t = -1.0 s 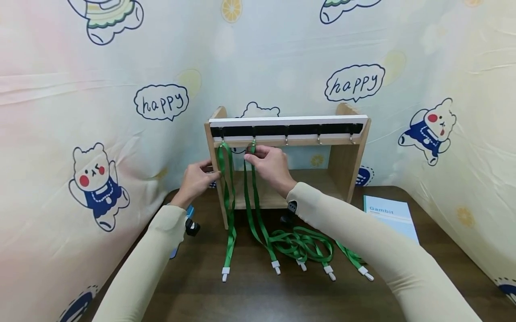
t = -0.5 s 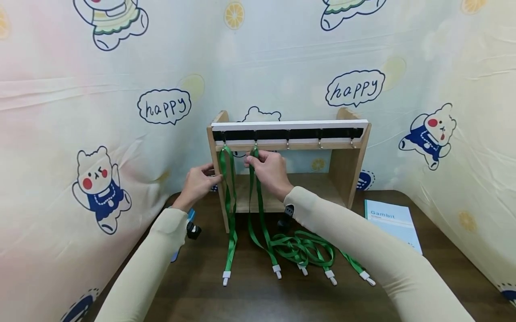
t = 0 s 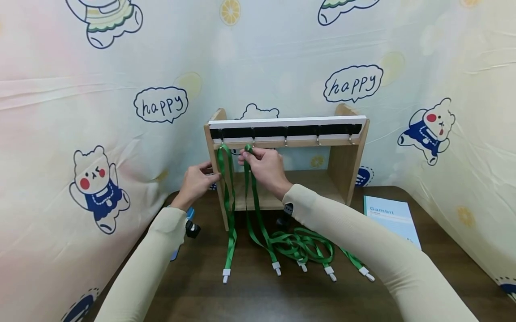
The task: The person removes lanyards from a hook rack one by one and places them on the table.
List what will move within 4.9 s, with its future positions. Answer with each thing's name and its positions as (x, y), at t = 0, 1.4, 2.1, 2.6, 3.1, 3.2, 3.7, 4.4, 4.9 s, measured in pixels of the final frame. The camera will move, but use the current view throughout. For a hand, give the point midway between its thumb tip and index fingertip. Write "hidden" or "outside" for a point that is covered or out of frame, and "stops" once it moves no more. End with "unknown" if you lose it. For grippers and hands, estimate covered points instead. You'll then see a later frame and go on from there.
green lanyard with white clip: (254, 209) (256, 239) (261, 248) (257, 252) (256, 256) stops
right hand: (233, 153) (236, 215) (247, 215) (242, 220) (244, 225) (245, 224) (246, 220) (242, 213) (253, 190)

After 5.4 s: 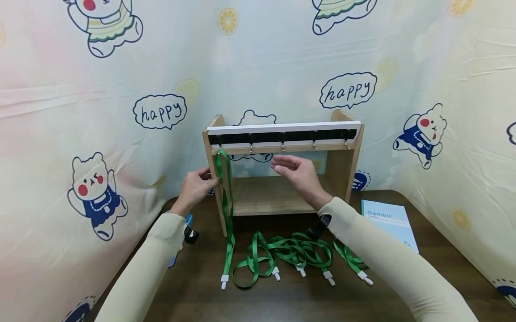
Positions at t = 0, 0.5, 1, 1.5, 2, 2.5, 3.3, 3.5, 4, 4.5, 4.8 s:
green lanyard with white clip: (228, 216) (228, 216) (228, 216) (228, 216) (226, 216) (222, 215) (220, 215) (220, 216) (219, 221) (220, 237) (220, 246)
right hand: (266, 163) (258, 161) (237, 162) (224, 161) (209, 161) (203, 160) (203, 158) (203, 158) (201, 169) (199, 201) (199, 217)

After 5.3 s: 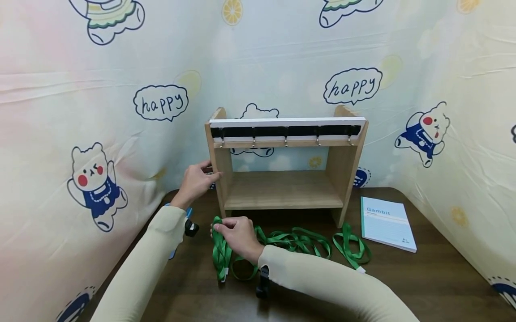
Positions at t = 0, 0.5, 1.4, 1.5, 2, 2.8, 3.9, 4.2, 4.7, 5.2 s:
right hand: (204, 226) (209, 223) (212, 226) (212, 226) (212, 226) (212, 220) (236, 184) (257, 178) (288, 168) (314, 161)

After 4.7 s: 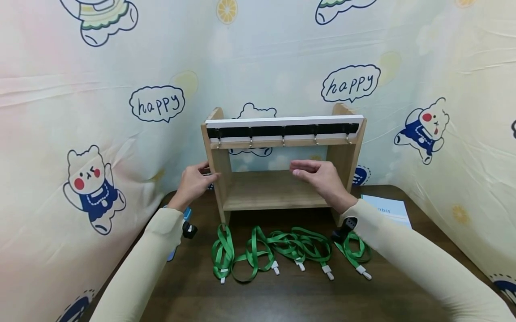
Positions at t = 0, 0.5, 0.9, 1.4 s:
right hand: (285, 168) (311, 161) (335, 157) unknown

